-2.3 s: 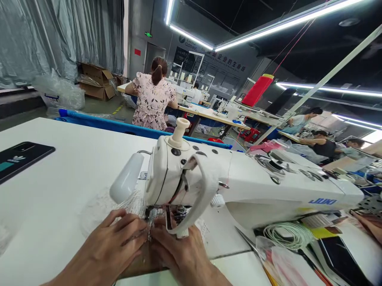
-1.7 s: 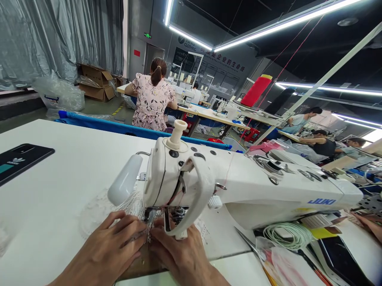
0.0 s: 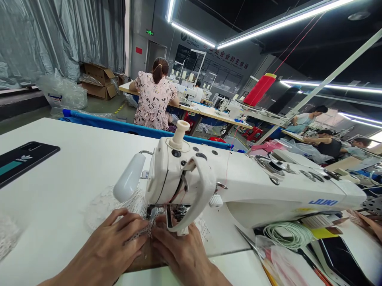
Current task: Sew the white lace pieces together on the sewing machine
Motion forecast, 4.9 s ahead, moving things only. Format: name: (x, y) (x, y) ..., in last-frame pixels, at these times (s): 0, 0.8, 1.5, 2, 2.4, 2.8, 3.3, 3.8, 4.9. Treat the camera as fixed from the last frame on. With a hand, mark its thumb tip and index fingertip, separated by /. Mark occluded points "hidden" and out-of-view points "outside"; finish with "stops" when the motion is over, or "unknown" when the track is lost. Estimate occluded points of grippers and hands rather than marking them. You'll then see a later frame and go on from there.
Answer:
left hand: (147, 235)/(150, 240) (146, 237)/(153, 235) (145, 238)/(149, 238) (147, 239)/(152, 238) (146, 238)/(150, 237) (145, 237)/(152, 233) (147, 240)/(155, 236) (147, 238)/(152, 232) (144, 239)/(151, 235)
right hand: (156, 238)/(151, 227) (155, 238)/(151, 230) (162, 240)/(158, 232) (156, 246)/(157, 247) (157, 244)/(159, 251) (156, 247)/(159, 252) (159, 242)/(152, 233) (157, 242)/(150, 231) (154, 246)/(149, 234)

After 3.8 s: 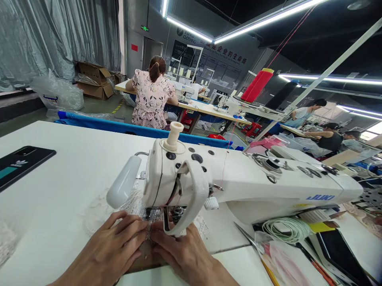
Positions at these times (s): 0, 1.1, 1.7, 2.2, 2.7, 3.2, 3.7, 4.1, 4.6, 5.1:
left hand: (147, 239)/(152, 233) (143, 240)/(151, 236) (145, 236)/(147, 241) (149, 240)/(147, 241) (144, 232)/(145, 240) (144, 238)/(146, 240) (144, 236)/(146, 241) (145, 238)/(150, 237) (136, 237)/(149, 240) (140, 233)/(149, 238)
right hand: (157, 242)/(150, 232) (154, 247)/(149, 234) (153, 246)/(149, 237) (152, 250)/(152, 246) (152, 249)/(150, 243) (151, 251)/(149, 240) (152, 249)/(150, 239) (152, 250)/(150, 238) (152, 250)/(150, 239) (153, 246)/(150, 237)

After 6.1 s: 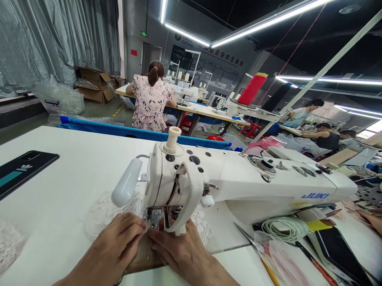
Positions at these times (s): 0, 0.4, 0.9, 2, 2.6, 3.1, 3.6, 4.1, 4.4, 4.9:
left hand: (136, 231)/(146, 238) (141, 235)/(152, 242) (135, 234)/(152, 233) (138, 238)/(150, 236) (138, 237)/(152, 237) (144, 234)/(153, 234) (144, 232)/(151, 236) (145, 234)/(152, 235) (145, 233)/(151, 236) (145, 233)/(148, 239)
right hand: (155, 240)/(148, 230) (155, 240)/(149, 232) (153, 244)/(148, 230) (147, 255)/(144, 241) (157, 243)/(154, 234) (154, 242)/(151, 232) (154, 242)/(152, 233) (155, 240)/(152, 230) (154, 242)/(151, 230) (153, 243)/(151, 232)

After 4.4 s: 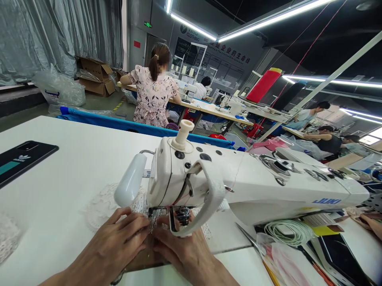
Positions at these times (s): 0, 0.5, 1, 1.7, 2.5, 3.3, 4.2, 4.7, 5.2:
white lace garment piece: (144, 211) (144, 211) (144, 211) (144, 211) (144, 212) (145, 212) (145, 210) (155, 211) (165, 210)
left hand: (147, 231)/(153, 234) (147, 232)/(150, 238) (149, 234)/(154, 236) (148, 235)/(153, 236) (141, 233)/(151, 238) (149, 235)/(156, 232) (146, 230)/(152, 230) (145, 223)/(152, 220) (135, 211)/(148, 207)
right hand: (156, 241)/(153, 229) (155, 242)/(153, 230) (153, 242)/(153, 231) (153, 247)/(154, 240) (154, 250)/(155, 242) (155, 246)/(156, 236) (149, 246)/(152, 231) (169, 227)/(175, 223) (181, 215)/(184, 221)

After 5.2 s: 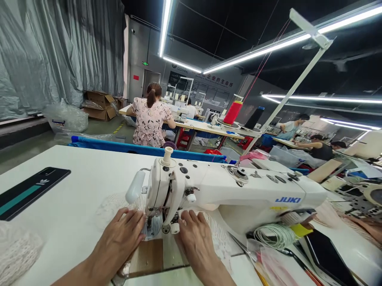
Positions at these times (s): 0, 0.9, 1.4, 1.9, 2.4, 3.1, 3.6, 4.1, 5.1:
white lace garment piece: (161, 221) (177, 241) (180, 237) (182, 236) (183, 236) (182, 237) stops
left hand: (136, 221)/(147, 218) (139, 246)/(150, 244) (141, 242)/(149, 238) (142, 244)/(153, 239) (129, 241)/(141, 251) (135, 249)/(142, 254) (135, 252)/(145, 254) (135, 252)/(143, 255) (131, 251)/(144, 253)
right hand: (176, 225)/(178, 230) (150, 260)/(157, 251) (150, 252)/(156, 231) (160, 255)/(155, 257) (161, 250)/(155, 253) (158, 254)/(151, 251) (152, 259)/(152, 263) (150, 261)/(151, 265) outside/(142, 258)

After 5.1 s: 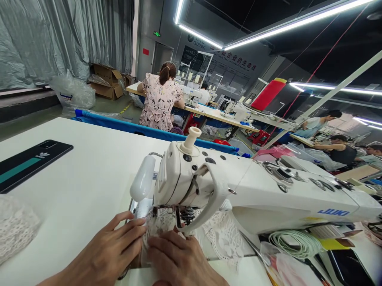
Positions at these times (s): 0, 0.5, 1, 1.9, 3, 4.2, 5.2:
white lace garment piece: (191, 236) (191, 236) (191, 234) (196, 235) (181, 251) (192, 244) (185, 232)
left hand: (135, 245)/(149, 246) (142, 244)/(153, 238) (149, 231)/(158, 224) (146, 236)/(154, 226) outside/(126, 262) (144, 234)/(141, 243) (148, 210)/(148, 219)
right hand: outside/(147, 252) outside/(153, 240) (148, 254)/(158, 212) outside/(157, 239) (146, 279)/(158, 234) (160, 257)/(155, 250) (163, 228)/(161, 217)

